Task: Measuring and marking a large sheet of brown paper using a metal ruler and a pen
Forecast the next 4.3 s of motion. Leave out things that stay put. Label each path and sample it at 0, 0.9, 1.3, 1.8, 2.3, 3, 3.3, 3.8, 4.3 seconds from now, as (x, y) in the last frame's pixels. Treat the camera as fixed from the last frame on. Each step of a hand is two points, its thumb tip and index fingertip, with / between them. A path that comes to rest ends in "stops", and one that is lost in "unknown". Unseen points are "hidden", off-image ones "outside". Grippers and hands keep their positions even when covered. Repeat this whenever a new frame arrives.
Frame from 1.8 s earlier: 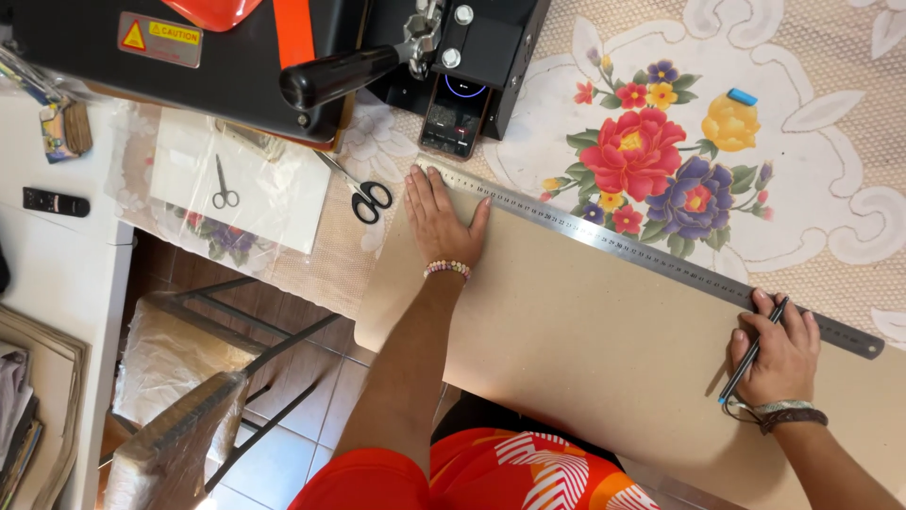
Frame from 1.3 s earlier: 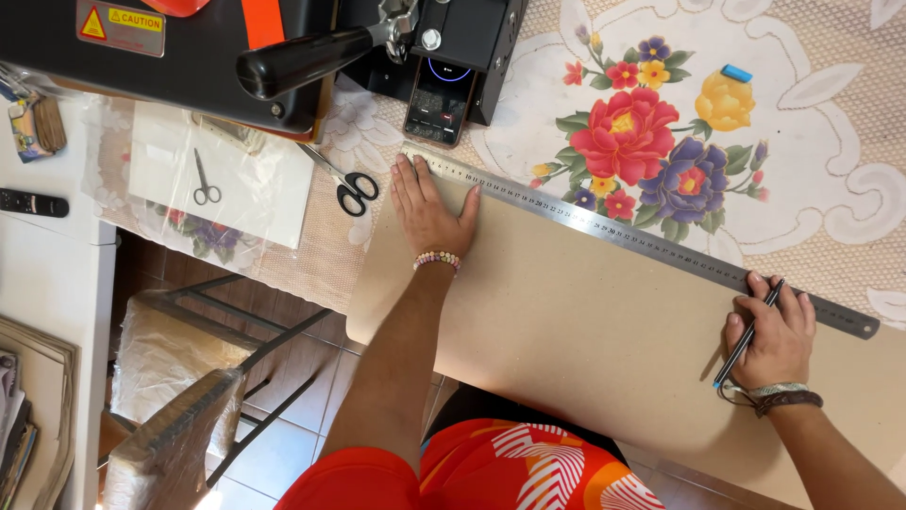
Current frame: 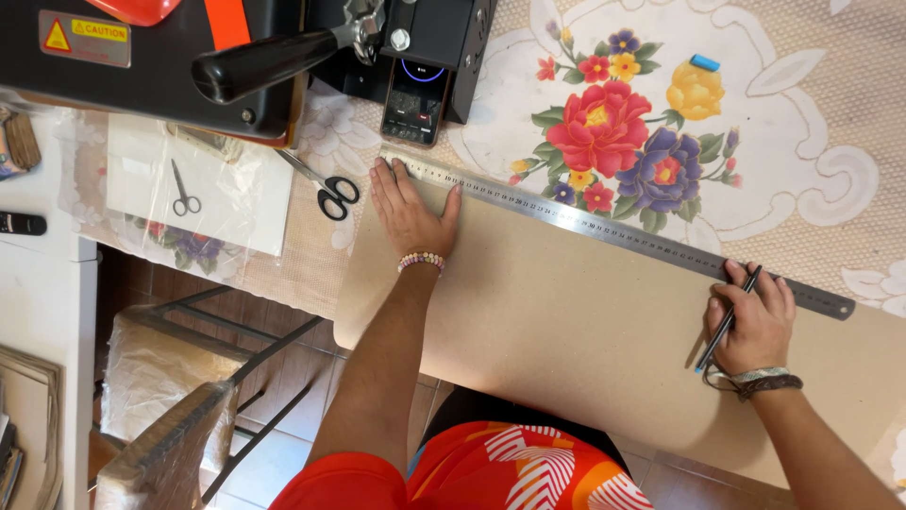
long metal ruler: (613, 231) (611, 229) (615, 233) (638, 241) (821, 340) (750, 340) (748, 352) (750, 353) outside
black pen with blue end: (729, 319) (627, 251) (620, 256) (636, 263) (829, 364) (744, 376) (744, 382) (747, 388) (889, 493)
large brown paper sheet: (592, 350) (592, 350) (592, 350) (601, 332) (612, 309) (595, 316) (586, 313) (575, 310) (582, 342)
left hand: (457, 186)/(394, 161) (457, 188)/(395, 163) (452, 186)/(392, 160) (422, 268)/(364, 229) (413, 266)/(348, 235) (484, 243)/(488, 228) (596, 254)/(591, 204) (605, 257)/(611, 229) (539, 313)/(538, 305)
right hand: (716, 300)/(717, 291) (603, 238)/(624, 230) (604, 238)/(616, 232) (642, 245)/(637, 249) (769, 343)/(841, 340) (727, 354)/(760, 362) (727, 360)/(758, 366) (733, 367)/(757, 371) (893, 472)/outside

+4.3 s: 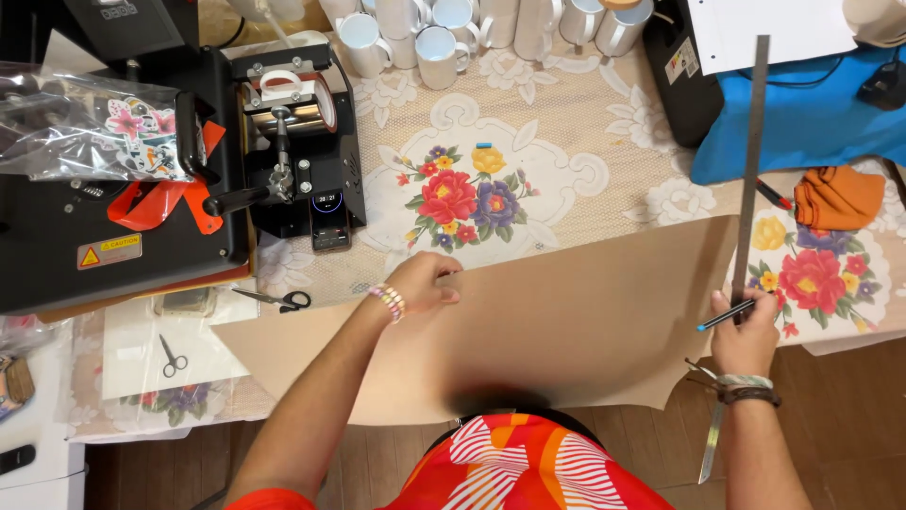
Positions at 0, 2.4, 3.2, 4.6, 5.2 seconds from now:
long metal ruler: (742, 269) (466, 195) (457, 225) (579, 282) (579, 282)
black pen with blue end: (729, 313) (430, 223) (539, 228) (590, 287) (591, 286)
large brown paper sheet: (517, 333) (588, 318) (601, 338) (581, 339) (581, 340)
left hand: (456, 298)/(451, 292) outside (469, 492)/(478, 499) outside (545, 462)/(548, 442)
right hand: (718, 297)/(742, 297) (417, 216)/(420, 213) (538, 225)/(515, 211) (591, 269)/(579, 268) (595, 270)/(580, 270)

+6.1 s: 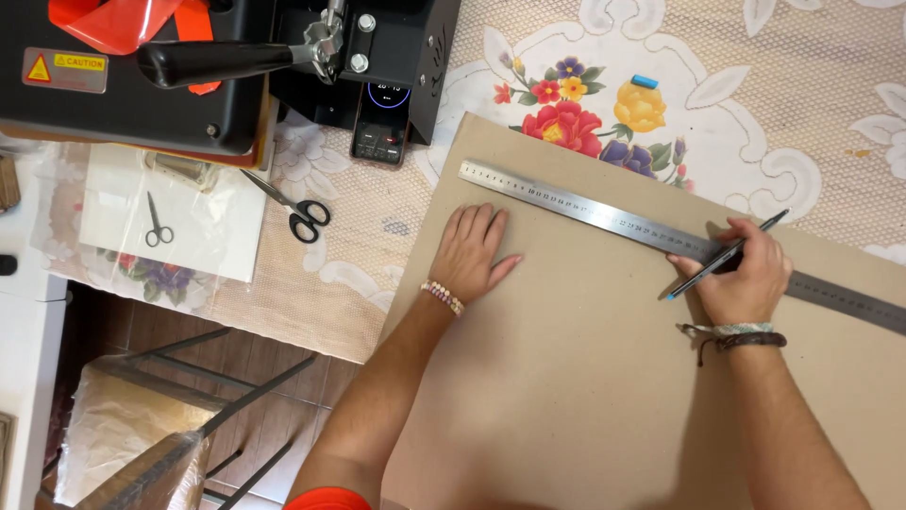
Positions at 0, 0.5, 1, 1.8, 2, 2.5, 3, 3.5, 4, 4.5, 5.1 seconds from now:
long metal ruler: (701, 249) (685, 242) (698, 231) (702, 213) (702, 213) (702, 210) (701, 208) (699, 210) (697, 208) (689, 209) (689, 206)
black pen with blue end: (726, 255) (703, 252) (710, 244) (713, 238) (713, 237) (711, 237) (709, 237) (711, 237) (765, 236) (750, 179) (741, 181)
left hand: (523, 257)/(506, 212) (527, 210)/(515, 175) (527, 185)/(519, 154) (523, 186)/(520, 153) (524, 186)/(520, 153) (523, 186)/(518, 152) (540, 206)/(540, 158) (533, 204)/(539, 161) stops
right hand: (670, 263)/(729, 228) (661, 251)/(698, 227) (667, 239)/(705, 224) (691, 223)/(708, 209) (689, 223)/(707, 209) (690, 220)/(703, 212) (686, 219)/(699, 213) (689, 217)/(704, 211) (741, 197)/(740, 179) (678, 179)/(674, 182) (679, 180)/(672, 183)

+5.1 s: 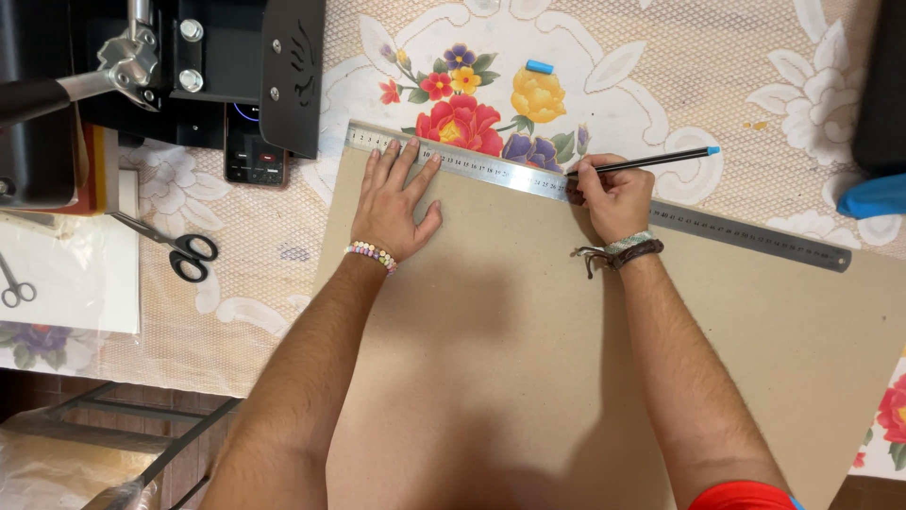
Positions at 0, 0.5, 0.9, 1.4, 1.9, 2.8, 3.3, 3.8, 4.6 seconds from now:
long metal ruler: (595, 194) (597, 195) (600, 196) (613, 202) (651, 240) (739, 250) (731, 247) (748, 247) (732, 253)
black pen with blue end: (643, 163) (640, 162) (634, 187) (605, 226) (656, 266) (753, 280) (751, 284) (779, 294) (751, 294)
left hand: (437, 205)/(439, 158) (437, 205)/(440, 157) (441, 204)/(440, 157) (489, 295)/(495, 255) (522, 378)/(518, 301) (283, 378)/(281, 391) (302, 359)/(276, 359) (556, 233)/(529, 191) (535, 247)/(515, 202)
right hand: (584, 167)/(578, 169) (583, 165)/(578, 167) (599, 155)/(589, 148) (581, 206)/(589, 185) (638, 246)/(657, 234) (731, 258)/(756, 248) (730, 261)/(748, 255) (765, 265)/(768, 264) (742, 267)/(748, 263)

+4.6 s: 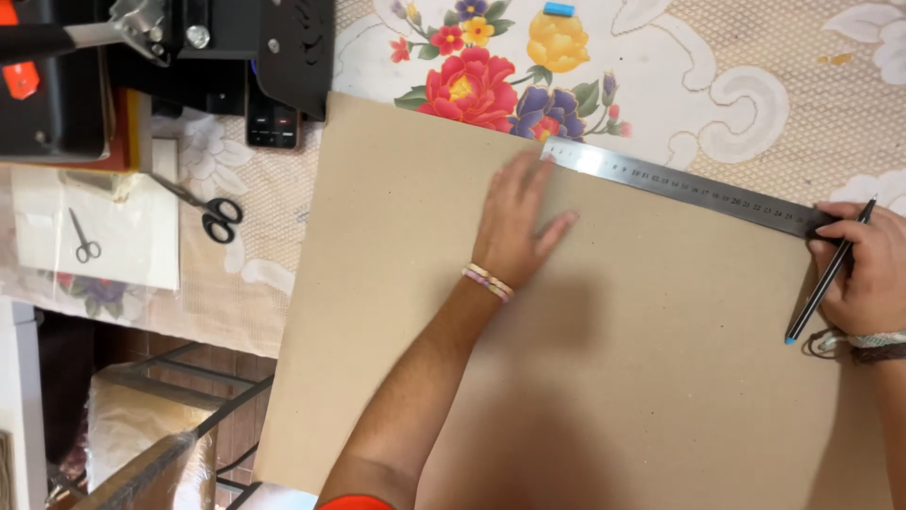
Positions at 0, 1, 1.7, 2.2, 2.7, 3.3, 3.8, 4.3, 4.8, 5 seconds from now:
long metal ruler: (807, 221) (704, 241) (662, 233) (671, 228) (671, 225) (674, 228) (693, 233) stops
black pen with blue end: (831, 271) (723, 287) (688, 275) (688, 274) (686, 275) (691, 266) (730, 262) (784, 172) (767, 177) (766, 176)
large brown paper sheet: (602, 351) (551, 374) (492, 371) stops
left hand: (560, 208)/(537, 156) (247, 236)/(251, 257) (488, 266)/(475, 213) stops
right hand: (820, 238)/(829, 233) (711, 256)/(710, 251) (688, 248)/(676, 243) (673, 237)/(672, 239) (680, 236)/(672, 241) (671, 235)/(684, 233) (705, 215)/(706, 195) (692, 183)/(687, 194) (684, 187)/(677, 199) (683, 187)/(676, 199)

